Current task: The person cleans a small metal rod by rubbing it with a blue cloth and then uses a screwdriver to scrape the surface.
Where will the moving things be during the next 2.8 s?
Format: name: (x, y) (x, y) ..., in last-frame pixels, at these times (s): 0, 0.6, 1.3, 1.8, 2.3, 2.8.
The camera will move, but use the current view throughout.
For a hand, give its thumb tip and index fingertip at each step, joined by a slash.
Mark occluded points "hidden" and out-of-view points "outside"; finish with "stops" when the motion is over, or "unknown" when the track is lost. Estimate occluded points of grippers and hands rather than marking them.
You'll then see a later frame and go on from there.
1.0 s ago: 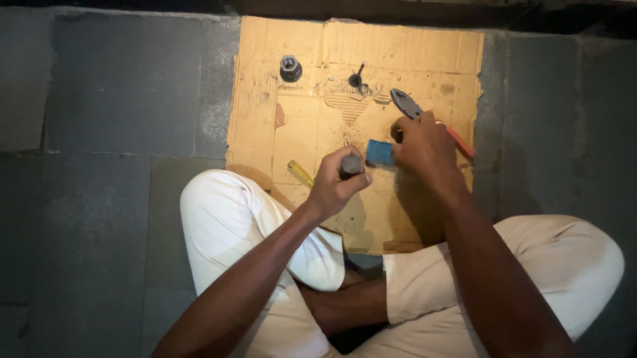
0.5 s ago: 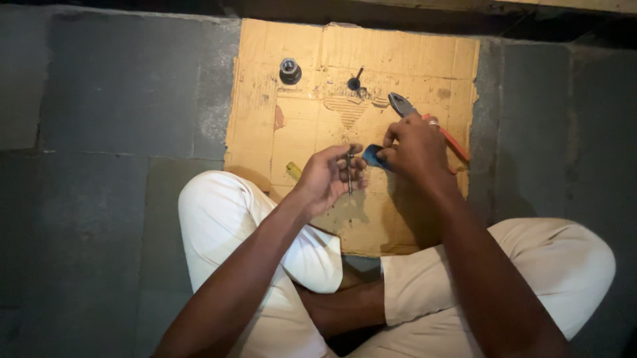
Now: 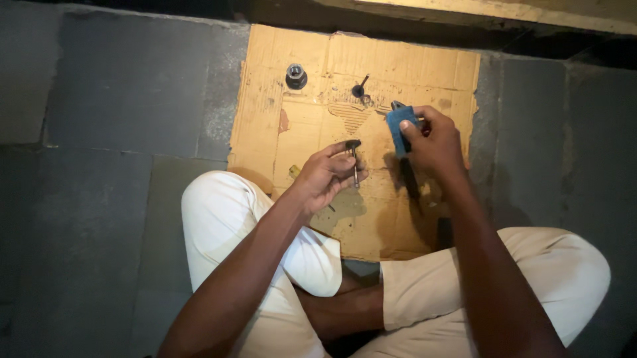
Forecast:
metal engine valve rod: (355, 162) (355, 161) (359, 181) (357, 180) (356, 179) (356, 170)
small blue cloth: (401, 129) (366, 154) (352, 168) (357, 164) (359, 163) (385, 149)
right hand: (403, 125)/(407, 116) (369, 153)/(368, 145) (362, 166)/(357, 157) (364, 160)/(360, 154) (375, 160)/(363, 150) (391, 145)/(391, 141)

